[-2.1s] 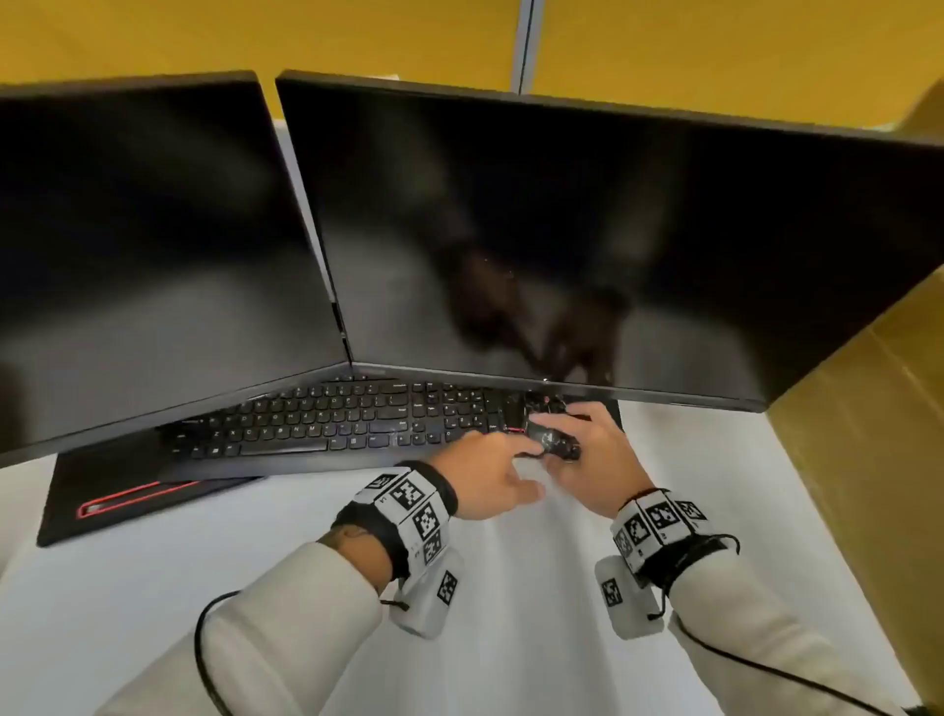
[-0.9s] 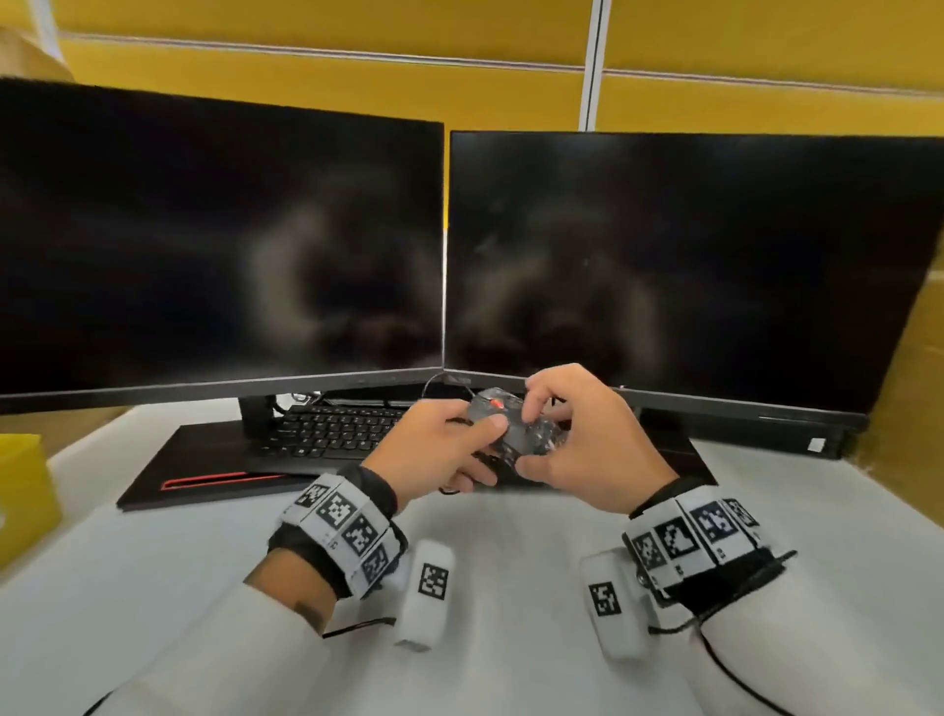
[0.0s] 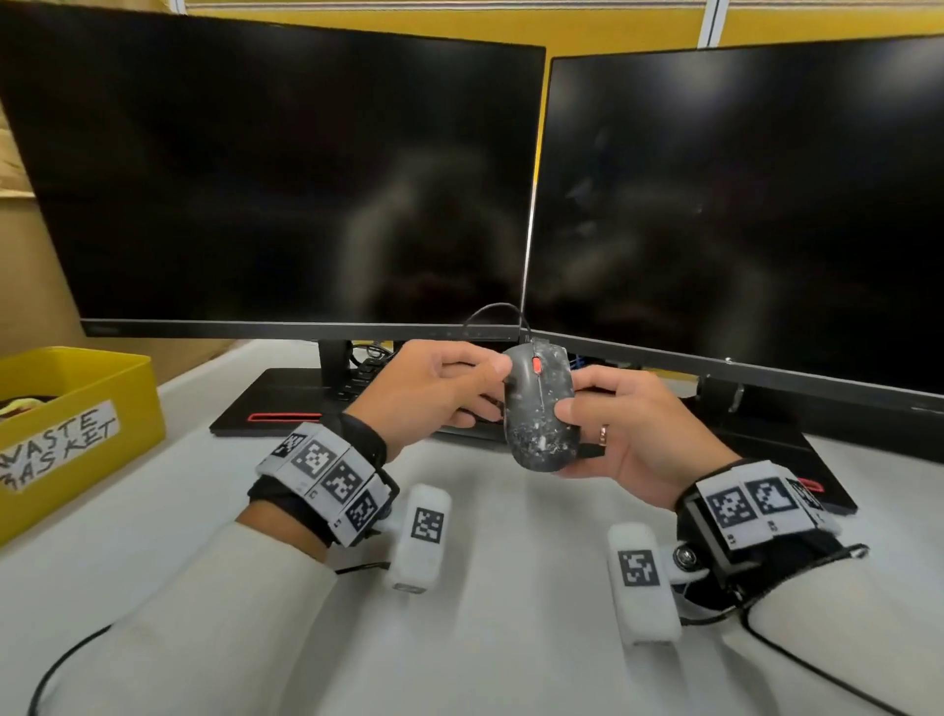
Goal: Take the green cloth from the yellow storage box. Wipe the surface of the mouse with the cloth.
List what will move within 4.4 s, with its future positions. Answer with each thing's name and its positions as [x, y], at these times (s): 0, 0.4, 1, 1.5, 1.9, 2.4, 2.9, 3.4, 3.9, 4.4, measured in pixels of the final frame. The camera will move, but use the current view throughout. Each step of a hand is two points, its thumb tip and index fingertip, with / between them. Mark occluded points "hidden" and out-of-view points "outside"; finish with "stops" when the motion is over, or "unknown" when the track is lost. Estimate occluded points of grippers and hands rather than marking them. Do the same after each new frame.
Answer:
dark wired mouse with red wheel: [540, 406] [435, 392] [326, 409] [324, 422] [335, 412] [431, 333] [627, 339] [607, 376] [579, 393] [532, 343]
green cloth: hidden hidden hidden outside outside [139, 306] [538, 451] [530, 484] stops
left hand: [504, 359]/[511, 370] [349, 328]/[359, 363] outside outside outside [127, 232]/[100, 273] [531, 347]/[473, 391] [537, 375]/[517, 360] [531, 328]/[526, 312] [526, 330]/[532, 355]
right hand: [556, 412]/[543, 397] [452, 397]/[439, 386] [334, 409]/[331, 402] [334, 423]/[334, 415] [348, 414]/[340, 403] [448, 338]/[429, 325] [642, 343]/[630, 322] [617, 373]/[611, 365] [590, 396]/[582, 379] [581, 392]/[582, 388]

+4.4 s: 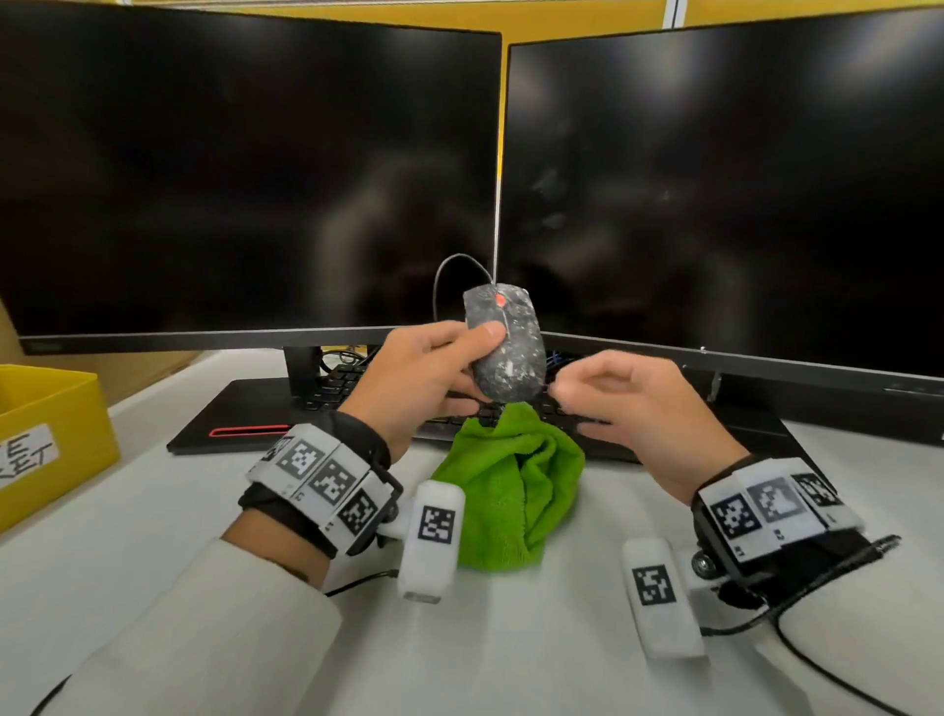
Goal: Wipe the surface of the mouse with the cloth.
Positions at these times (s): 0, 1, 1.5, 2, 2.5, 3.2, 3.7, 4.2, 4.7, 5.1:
dark wired mouse with red wheel: [504, 341] [508, 346] [544, 371] [552, 398] [568, 422] [563, 406] [561, 406] [563, 408] [562, 407] [559, 398]
green cloth: [509, 486] [568, 488] [589, 437] [578, 468] [585, 483] [587, 481] [586, 486] stops
left hand: [497, 327]/[505, 353] [499, 340]/[507, 347] [534, 376]/[541, 368] [560, 402]/[574, 383] [575, 428]/[584, 411] [559, 407]/[575, 387] [559, 407]/[577, 389] [565, 407]/[579, 389] [562, 406]/[580, 386] [556, 397]/[574, 381]
right hand: [558, 390]/[559, 385] [622, 371]/[639, 379] [662, 309]/[653, 331] [611, 351]/[586, 331] [613, 347]/[615, 325] [621, 343]/[613, 329] [610, 347]/[594, 341] [615, 345]/[599, 342] [611, 354]/[601, 344] [607, 360]/[592, 335]

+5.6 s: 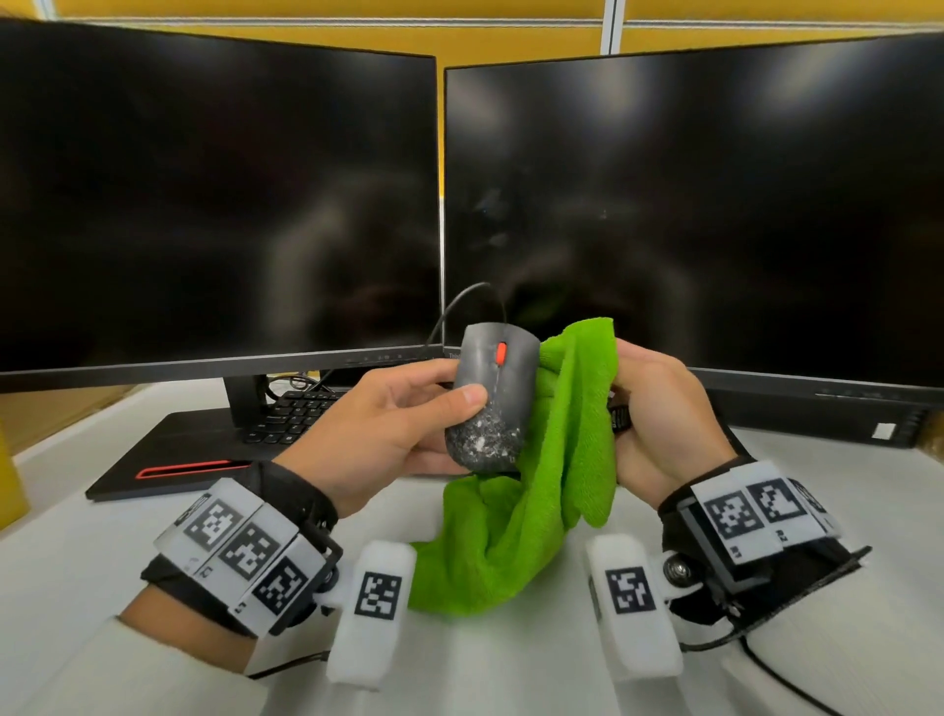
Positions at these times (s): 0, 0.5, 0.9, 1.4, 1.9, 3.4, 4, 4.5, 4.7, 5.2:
dark wired mouse with red wheel: [494, 397] [493, 405] [491, 406] [493, 405] [474, 374] [488, 404] [486, 400] [476, 395] [470, 394] [466, 386]
green cloth: [534, 487] [522, 506] [520, 511] [525, 509] [530, 494] [518, 520] stops
left hand: [481, 400]/[498, 379] [489, 399]/[509, 382] [491, 400]/[512, 382] [487, 397]/[509, 380] [451, 371]/[489, 368] [490, 397]/[516, 386] [479, 385]/[505, 387] [473, 379]/[498, 394] [470, 378]/[495, 395] [460, 368]/[486, 390]
right hand: [568, 361]/[547, 353] [534, 364]/[543, 377] [530, 379]/[545, 383] [537, 368]/[538, 382] [559, 357]/[544, 352] [505, 395]/[539, 393] [521, 386]/[528, 383] [504, 419]/[520, 383] [493, 452]/[514, 383] [494, 465]/[515, 392]

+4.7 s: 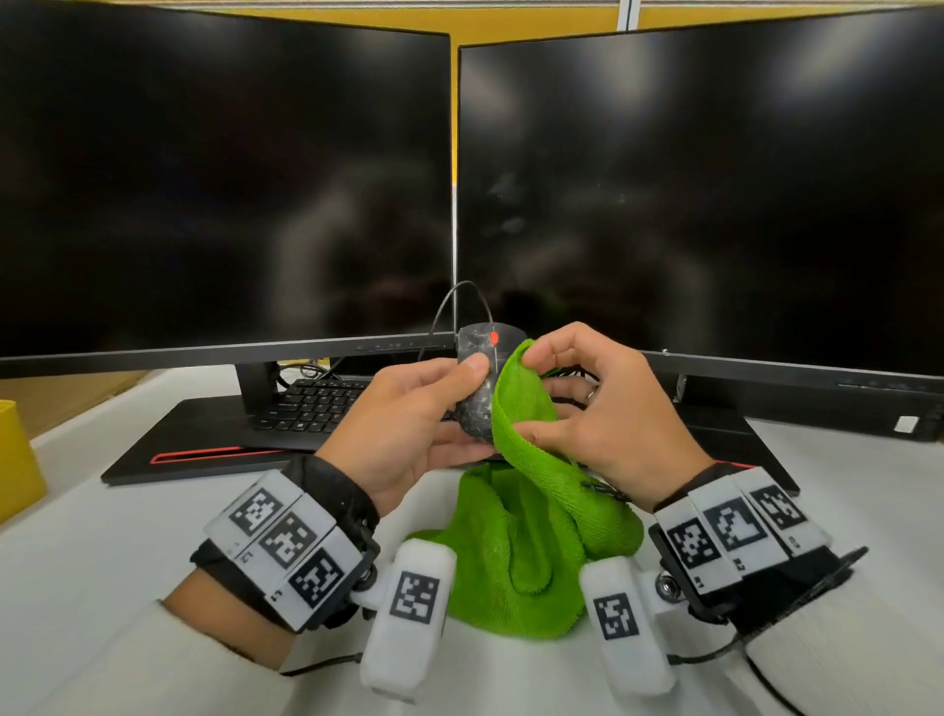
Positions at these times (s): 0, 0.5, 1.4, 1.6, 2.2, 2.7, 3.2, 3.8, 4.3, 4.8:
dark wired mouse with red wheel: [482, 381] [478, 373] [496, 366] [488, 373] [488, 351] [528, 345] [561, 355] [544, 359] [520, 359] [523, 368]
green cloth: [533, 511] [531, 507] [522, 515] [525, 509] [525, 516] [521, 527] [476, 458] [489, 483] stops
left hand: [483, 365]/[507, 383] [473, 355]/[498, 377] [498, 374]/[505, 379] [485, 369]/[493, 375] [479, 348]/[491, 347] [536, 421]/[521, 375] [464, 375]/[479, 380] [488, 397]/[503, 344] [511, 410]/[519, 379] [500, 385]/[523, 379]
right hand: [506, 440]/[527, 370] [506, 452]/[529, 380] [490, 435]/[550, 387] [514, 402]/[536, 385] [537, 402]/[509, 390] [536, 368]/[522, 351] [562, 358]/[554, 364] [544, 364]/[531, 369] [525, 383]/[509, 372] [527, 389]/[511, 378]

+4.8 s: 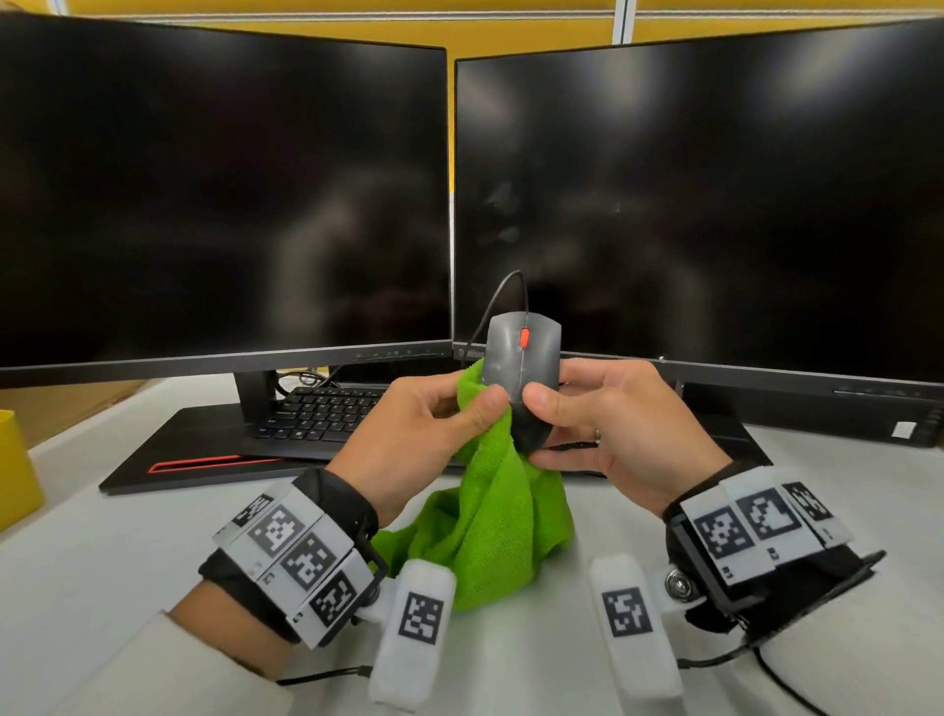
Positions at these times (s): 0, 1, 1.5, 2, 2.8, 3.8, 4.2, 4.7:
dark wired mouse with red wheel: [522, 376] [510, 382] [517, 381] [525, 391] [507, 403] [499, 414] stops
green cloth: [490, 499] [489, 506] [489, 504] [477, 480] [471, 500] [471, 506] stops
left hand: [499, 394]/[522, 387] [506, 399]/[513, 397] [488, 386]/[517, 389] [495, 421]/[478, 327] [479, 423]/[501, 381] [493, 433]/[476, 389] [476, 400]/[454, 401] [488, 435]/[466, 391]
right hand: [526, 397]/[510, 387] [522, 417]/[497, 381] [525, 408]/[511, 383] [538, 416]/[514, 390] [519, 436]/[500, 403] [506, 451]/[484, 411] [500, 458]/[478, 422] [506, 453]/[484, 408]

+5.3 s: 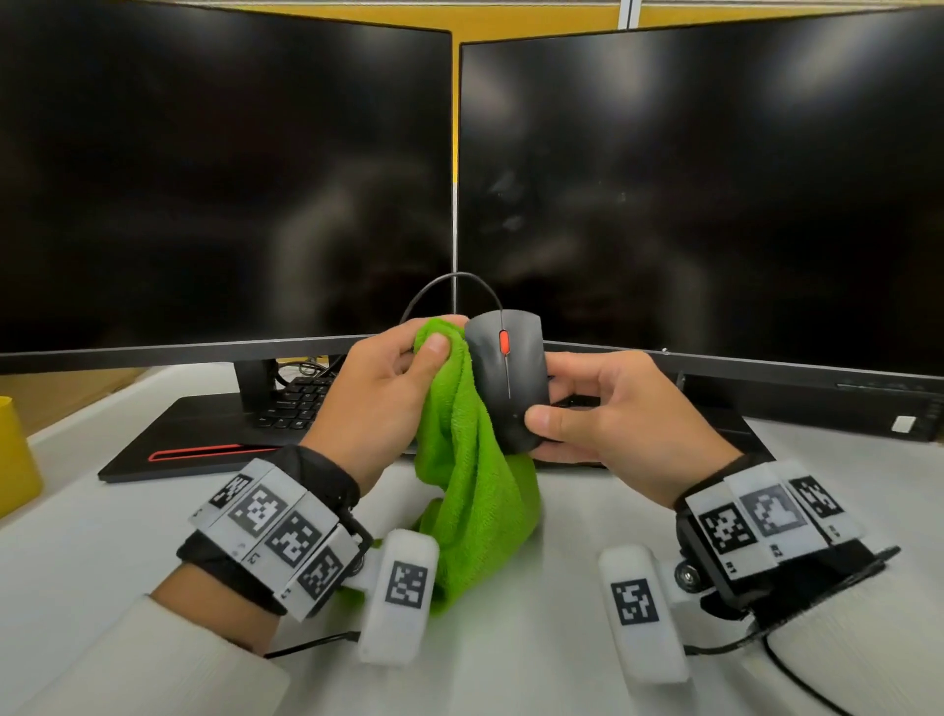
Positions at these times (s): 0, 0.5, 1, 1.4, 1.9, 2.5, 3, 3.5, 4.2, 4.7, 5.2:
dark wired mouse with red wheel: [507, 379] [510, 394] [507, 403] [501, 399] [502, 404] [498, 393] [513, 356] [523, 345] [485, 355] [460, 316] [470, 355]
green cloth: [469, 469] [472, 487] [474, 495] [461, 481] [467, 488] [467, 484] [485, 515] [474, 507] [475, 519] [495, 482] [531, 424]
left hand: [440, 336]/[469, 324] [489, 389]/[478, 346] [480, 388]/[481, 347] [449, 327]/[468, 344] [476, 345]/[460, 388] [442, 325]/[475, 360] [509, 416]/[506, 370] [486, 408]/[482, 392] [519, 404]/[490, 358] [501, 372]/[470, 322] [497, 421]/[463, 360]
right hand: [528, 421]/[502, 372] [521, 438]/[497, 395] [527, 440]/[497, 393] [519, 441]/[489, 399] [508, 445]/[483, 411] [513, 430]/[486, 386] [529, 391]/[508, 352] [543, 376]/[517, 347] [542, 362]/[503, 361] [530, 413]/[523, 419] [608, 360]/[536, 346]

